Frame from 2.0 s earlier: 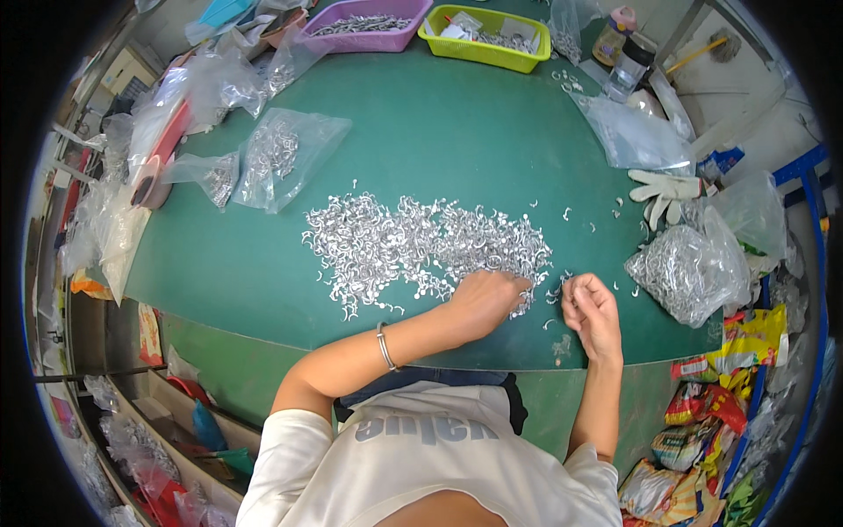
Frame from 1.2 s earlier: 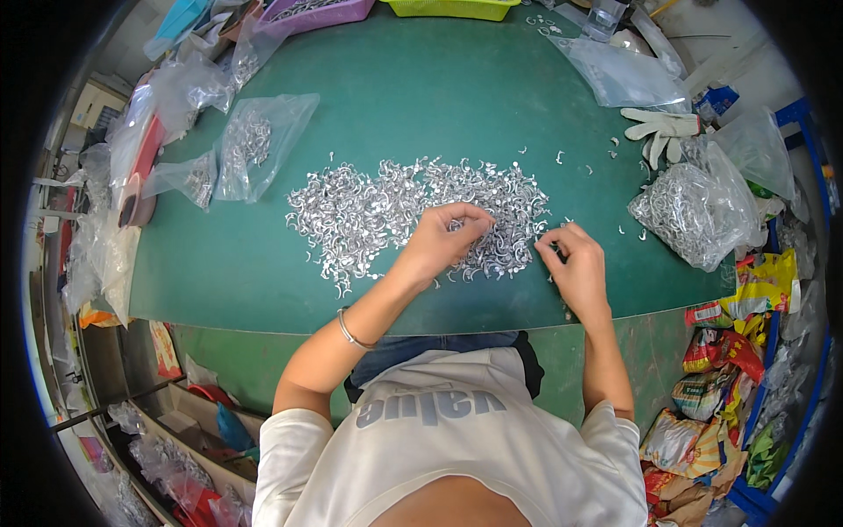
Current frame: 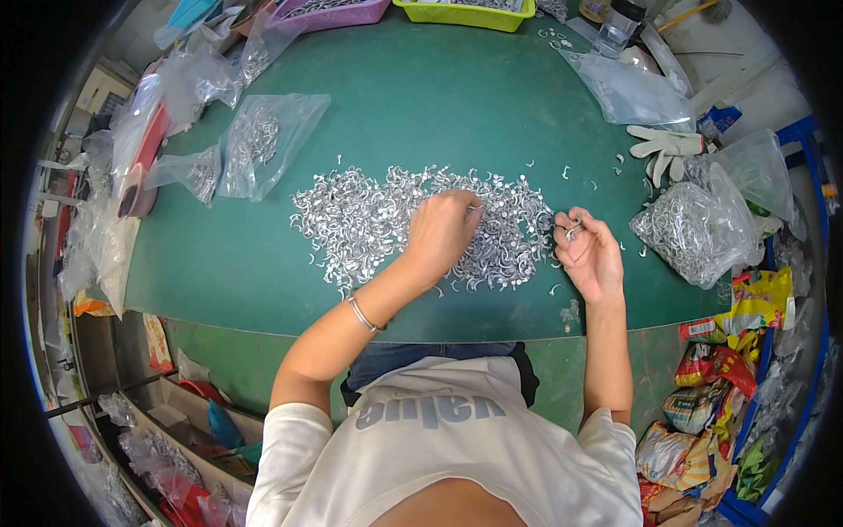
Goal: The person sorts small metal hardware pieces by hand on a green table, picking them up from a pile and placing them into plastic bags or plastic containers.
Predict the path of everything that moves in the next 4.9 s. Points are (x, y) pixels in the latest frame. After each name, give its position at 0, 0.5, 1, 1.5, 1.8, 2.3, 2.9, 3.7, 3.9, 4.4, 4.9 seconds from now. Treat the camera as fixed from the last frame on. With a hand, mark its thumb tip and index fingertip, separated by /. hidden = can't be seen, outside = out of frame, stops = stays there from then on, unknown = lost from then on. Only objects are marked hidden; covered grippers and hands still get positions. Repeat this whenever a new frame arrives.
handful of curved metal pieces: (446, 230) (450, 237) (433, 234) (476, 219) (476, 215) (477, 209) (478, 201) (471, 223) (467, 228) (423, 232) hidden
small bunch of curved metal pieces: (573, 231) hidden hidden hidden (582, 213) hidden hidden hidden hidden (529, 221) (557, 218)
left hand: (478, 213)/(474, 202) (460, 202)/(462, 219) (436, 201)/(452, 193) (504, 216)/(500, 213) (519, 212)/(518, 207) (511, 222)/(510, 214) (505, 207)/(506, 208) (483, 195)/(492, 208) (476, 195)/(488, 200) (419, 203)/(430, 208) (477, 257)/(474, 244)
right hand: (582, 217)/(570, 215) (543, 233)/(556, 235) (552, 241)/(560, 235) (550, 220)/(561, 222) (589, 194)/(581, 198) (541, 223)/(545, 215) (540, 223)/(545, 210) (529, 216)/(538, 211) (544, 213)/(551, 214) (512, 222)/(513, 215) (535, 217)/(544, 214)

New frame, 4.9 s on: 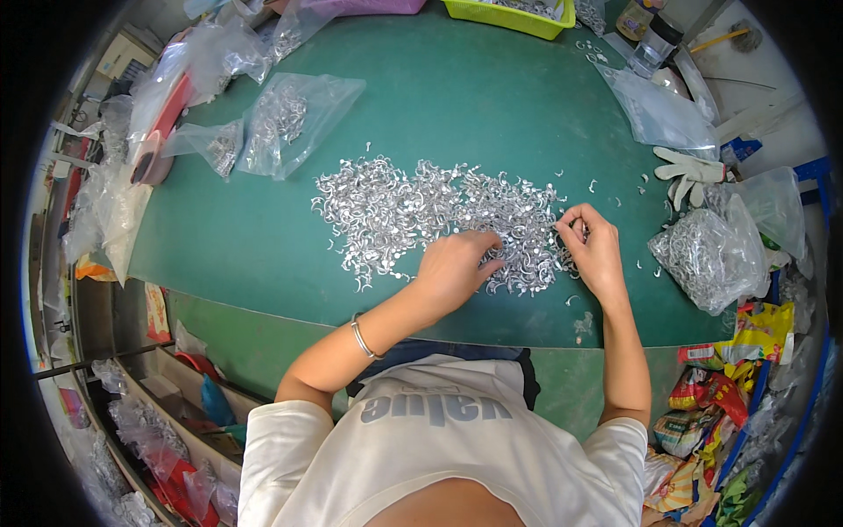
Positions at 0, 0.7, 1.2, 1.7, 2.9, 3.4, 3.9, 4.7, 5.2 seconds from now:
handful of curved metal pieces: hidden hidden (479, 221) (465, 224) (494, 231) (492, 231) (489, 230) (502, 244) (502, 244)
small bunch of curved metal pieces: (580, 229) (575, 226) (572, 224) hidden hidden hidden (608, 235) (531, 239) hidden
left hand: (498, 260)/(496, 246) (483, 225)/(487, 229) (504, 222)/(505, 222) (478, 191)/(493, 200) (511, 230)/(512, 221) (516, 238)/(513, 232) (512, 193)/(525, 207) (478, 206)/(515, 200) (493, 214)/(519, 207)
right hand: (558, 226)/(567, 224) (556, 226)/(560, 220) (574, 214)/(569, 221) (522, 237)/(523, 232) (564, 226)/(568, 224) (584, 230)/(588, 221) (584, 230)/(589, 227) (570, 226)/(539, 199) (526, 231)/(515, 186)

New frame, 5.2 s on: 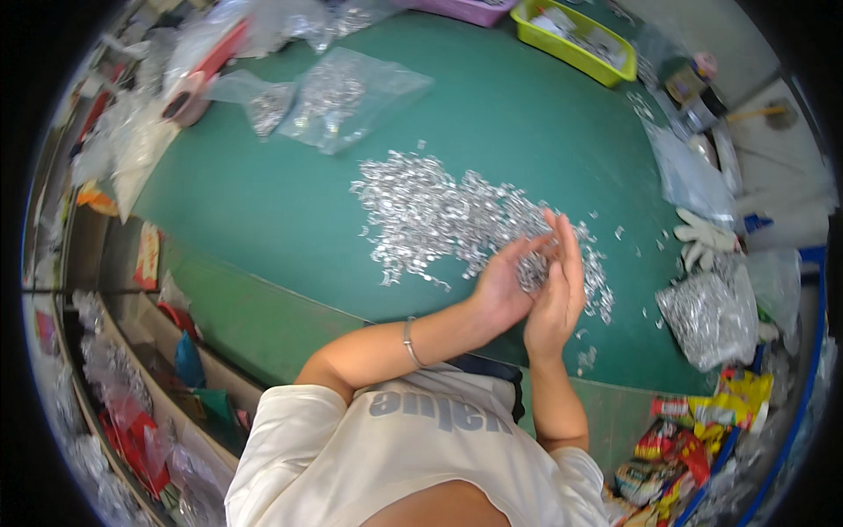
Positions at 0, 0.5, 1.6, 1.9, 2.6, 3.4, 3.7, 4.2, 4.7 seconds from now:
handful of curved metal pieces: (532, 269) (391, 142) hidden hidden hidden hidden hidden hidden hidden
left hand: (526, 238)/(550, 237) (383, 121)/(390, 115) (409, 272)/(423, 247) (383, 251)/(394, 238) (434, 253)/(443, 234) (462, 236)/(475, 217) (474, 228)/(479, 217) (454, 216)/(460, 208) (450, 221)/(462, 219)
right hand: (562, 262)/(559, 218) (546, 266)/(543, 250) (477, 269)/(473, 254) (524, 274)/(522, 262) (499, 228)/(501, 218) (511, 222)/(512, 212) (528, 225)/(534, 227) (493, 235)/(510, 235) (535, 243)/(536, 248)

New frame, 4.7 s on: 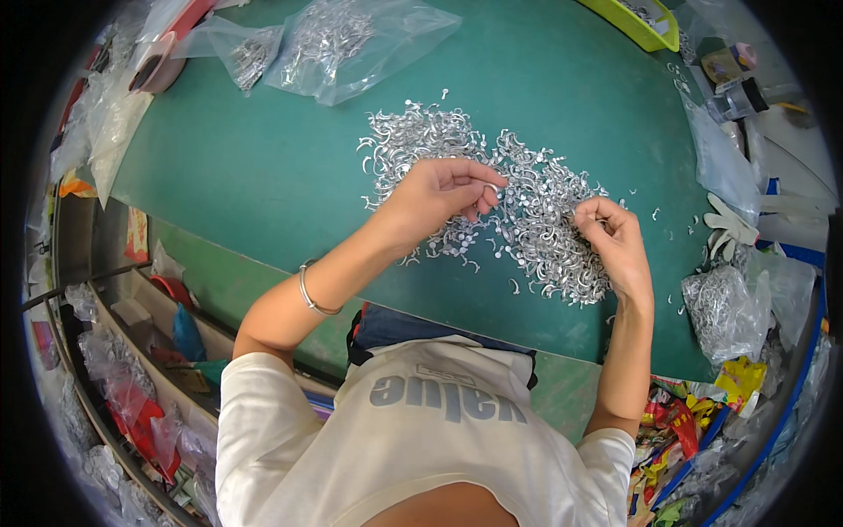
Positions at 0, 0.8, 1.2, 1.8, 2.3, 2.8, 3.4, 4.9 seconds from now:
handful of curved metal pieces: (490, 190) (500, 196) (505, 200) (510, 205) (515, 209) (506, 210) (479, 205) hidden
left hand: (483, 190)/(497, 187) (526, 180)/(530, 175) (519, 214)/(530, 207) (544, 201)/(541, 206) (527, 218)/(518, 220) (520, 217)/(517, 211) (512, 225)/(502, 219) (512, 209)/(514, 195)
right hand: (575, 220)/(575, 225) (559, 221)/(565, 219) (573, 231)/(571, 232) (601, 236)/(598, 240) (576, 239)/(583, 243) (571, 238)/(578, 233) (567, 229)/(577, 227) (563, 225)/(571, 217)

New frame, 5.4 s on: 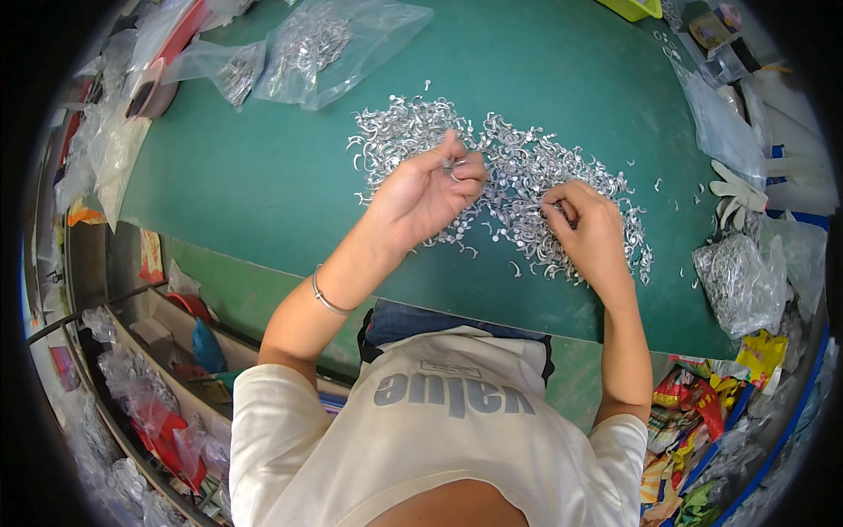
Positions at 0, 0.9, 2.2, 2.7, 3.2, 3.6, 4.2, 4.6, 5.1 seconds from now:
handful of curved metal pieces: (457, 169) hidden (447, 146) (472, 150) (474, 137) (446, 137) (457, 152) (465, 163) (474, 176)
small bunch of curved metal pieces: hidden (578, 198) (571, 158) hidden hidden hidden hidden (555, 156) (523, 152)
left hand: (451, 127)/(452, 150) (478, 149)/(480, 158) (443, 124)/(460, 127) (488, 157)/(484, 146) (486, 144)/(486, 141) (454, 112)/(471, 126) (460, 124)/(474, 130) (460, 127)/(476, 132) (470, 127)/(509, 146)
right hand: (550, 210)/(551, 202) (567, 166)/(548, 172) (537, 161)/(541, 161) (524, 153)/(528, 140) (533, 113)/(530, 121) (531, 117)/(530, 128) (521, 133)/(524, 129) (517, 159)/(521, 152) (527, 123)/(505, 126)

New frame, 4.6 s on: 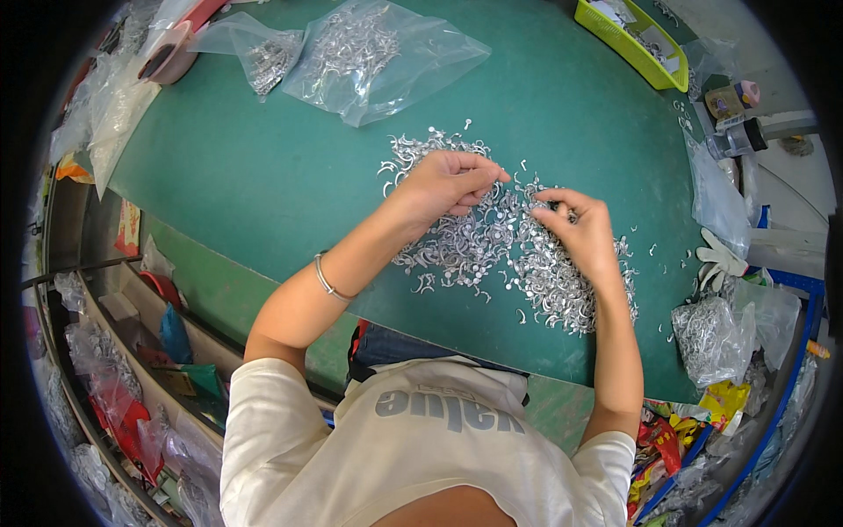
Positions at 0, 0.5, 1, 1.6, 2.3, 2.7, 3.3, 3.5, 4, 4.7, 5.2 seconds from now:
pile of small curved metal pieces: (507, 233) (507, 233) (507, 233) (507, 233) (477, 245) (487, 240) (493, 245) (495, 247) (490, 246) (491, 245) (497, 243)
large clear bag with metal pieces: (373, 54) (373, 54) (373, 54) (362, 39) (366, 61) stops
handful of curved metal pieces: (492, 210) (498, 224) (493, 221) (374, 32) hidden hidden hidden hidden hidden hidden hidden
small bunch of curved metal pieces: (570, 215) (551, 214) hidden hidden hidden hidden hidden hidden hidden hidden hidden
left hand: (493, 174)/(505, 182) (503, 177)/(535, 202) (507, 195)/(529, 192) (360, 7)/(342, 11) (429, 185)/(440, 162) (436, 267)/(458, 255) (429, 245)/(436, 230) (420, 227)/(427, 216) (407, 213)/(410, 189) (430, 239)/(445, 209) (445, 268)/(463, 244)
right hand: (535, 212)/(539, 205) (561, 188)/(539, 185) (599, 223)/(570, 210) (535, 247)/(526, 241) (475, 228)/(475, 212) (519, 248)/(513, 226) (521, 268)/(519, 260) (521, 228)/(520, 214) (494, 185)/(494, 177) (556, 212)/(534, 205) (517, 238)/(527, 234)

